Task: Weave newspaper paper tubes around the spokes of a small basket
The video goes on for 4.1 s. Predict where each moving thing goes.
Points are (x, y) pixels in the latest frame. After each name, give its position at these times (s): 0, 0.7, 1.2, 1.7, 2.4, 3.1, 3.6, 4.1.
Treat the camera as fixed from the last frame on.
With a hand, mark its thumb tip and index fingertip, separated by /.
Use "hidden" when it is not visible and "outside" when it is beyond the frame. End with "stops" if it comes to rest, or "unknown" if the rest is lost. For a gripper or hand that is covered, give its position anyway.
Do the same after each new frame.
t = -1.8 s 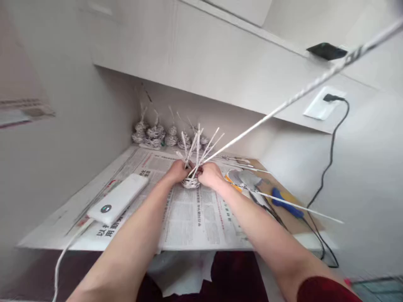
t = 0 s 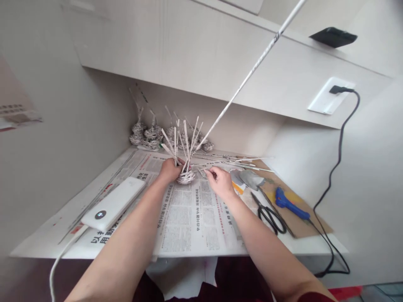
small woven newspaper basket with spokes: (186, 176) (199, 185) stops
long rolled newspaper weaving tube: (242, 86) (294, 152) (289, 189) (287, 177) (286, 184) (271, 188) (270, 193) (273, 196)
left hand: (185, 166)/(186, 166) (199, 174)/(200, 174) (203, 175)/(202, 174) (203, 175)/(202, 177) (202, 178)/(204, 177) (204, 175)/(204, 177) (202, 172)/(202, 176) (203, 172)/(203, 175)
right hand: (207, 170)/(208, 175) (207, 180)/(205, 180) (209, 177)/(207, 177) (209, 178)/(209, 178) (210, 181)/(209, 181) (210, 182)/(208, 181) (208, 176)/(207, 176) (209, 175)/(209, 177)

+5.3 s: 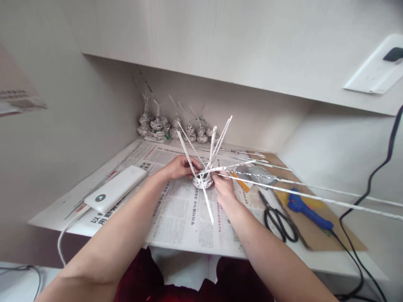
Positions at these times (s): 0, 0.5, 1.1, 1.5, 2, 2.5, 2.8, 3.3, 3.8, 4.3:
small woven newspaper basket with spokes: (203, 180) (203, 183) (204, 182) (204, 181) (202, 181) (201, 180) (203, 180) (201, 176) (201, 168) (201, 169)
long rolled newspaper weaving tube: (312, 197) (315, 194) (320, 199) (322, 203) (317, 212) (315, 202) (317, 200) (257, 163) (305, 150) (319, 159)
left hand: (201, 172)/(202, 169) (199, 178)/(201, 173) (205, 173)/(205, 171) (208, 170)/(205, 170) (206, 170)/(204, 168) (205, 169)/(200, 169) (206, 170)/(202, 169) (201, 165)/(202, 160) (201, 158)/(198, 158) (198, 159)/(196, 158)

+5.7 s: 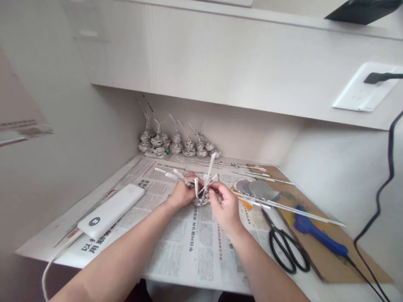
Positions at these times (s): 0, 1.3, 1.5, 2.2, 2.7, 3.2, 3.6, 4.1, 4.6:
long rolled newspaper weaving tube: (280, 206) (270, 205) (270, 206) (271, 209) stops
right hand: (211, 192)/(205, 187) (206, 192)/(204, 180) (206, 191)/(204, 184) (210, 182)/(210, 184) (214, 177)/(214, 183) (210, 185)/(212, 188) (221, 178)/(219, 172) (236, 174)/(245, 162) (208, 189)/(208, 189)

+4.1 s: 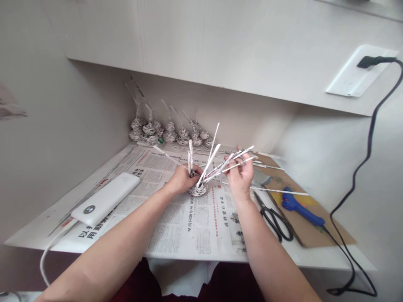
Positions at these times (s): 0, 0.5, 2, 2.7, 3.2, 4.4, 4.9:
long rolled newspaper weaving tube: (264, 190) (265, 190) (262, 189) (258, 186) (255, 184) (305, 185) (308, 165)
left hand: (199, 177)/(203, 178) (198, 177)/(202, 176) (200, 174)/(198, 176) (194, 172)/(195, 174) (197, 175)/(198, 175) (196, 176)/(195, 179) (197, 176)/(200, 175)
right hand: (232, 158)/(240, 147) (205, 175)/(205, 175) (204, 180)/(202, 176) (204, 176)/(204, 176) (205, 174)/(207, 177) (205, 176)/(203, 176) (211, 169)/(210, 172)

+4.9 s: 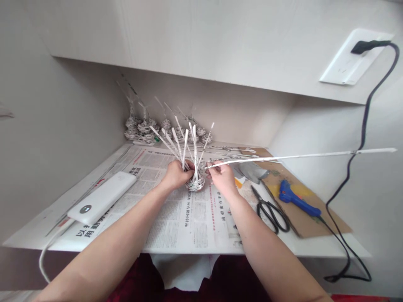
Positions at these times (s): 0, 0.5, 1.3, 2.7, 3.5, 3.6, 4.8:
long rolled newspaper weaving tube: (302, 156) (250, 136) (242, 153) (301, 197) (261, 238) (261, 238) (237, 165)
right hand: (206, 165)/(205, 167) (201, 171)/(200, 171) (222, 156)/(221, 163) (202, 168)/(204, 169) (200, 173)/(197, 173) stops

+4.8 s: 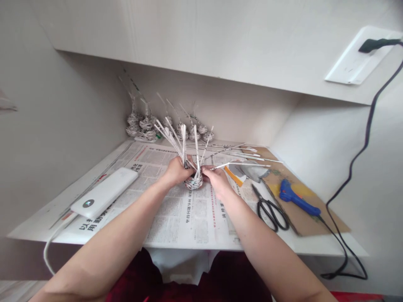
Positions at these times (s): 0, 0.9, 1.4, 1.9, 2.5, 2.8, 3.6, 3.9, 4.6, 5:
long rolled newspaper weaving tube: (239, 164) (272, 157) (247, 165) (237, 162) (241, 164) (244, 164) (247, 164) (246, 164) (247, 163) (243, 162)
left hand: (194, 171)/(194, 170) (192, 171)/(200, 168) (193, 170)/(199, 166) (193, 169)/(197, 163) (193, 170)/(199, 162) (194, 171)/(199, 169) (198, 175)/(204, 176) (198, 173)/(204, 175) (201, 170)/(200, 166) (198, 170)/(198, 170)
right hand: (201, 169)/(200, 170) (202, 171)/(203, 172) (203, 166)/(205, 174) (201, 171)/(198, 169) (200, 171)/(197, 170) (205, 168)/(206, 168) (205, 165)/(206, 169) (204, 165)/(205, 168) (205, 161)/(205, 166) (198, 167)/(196, 165)

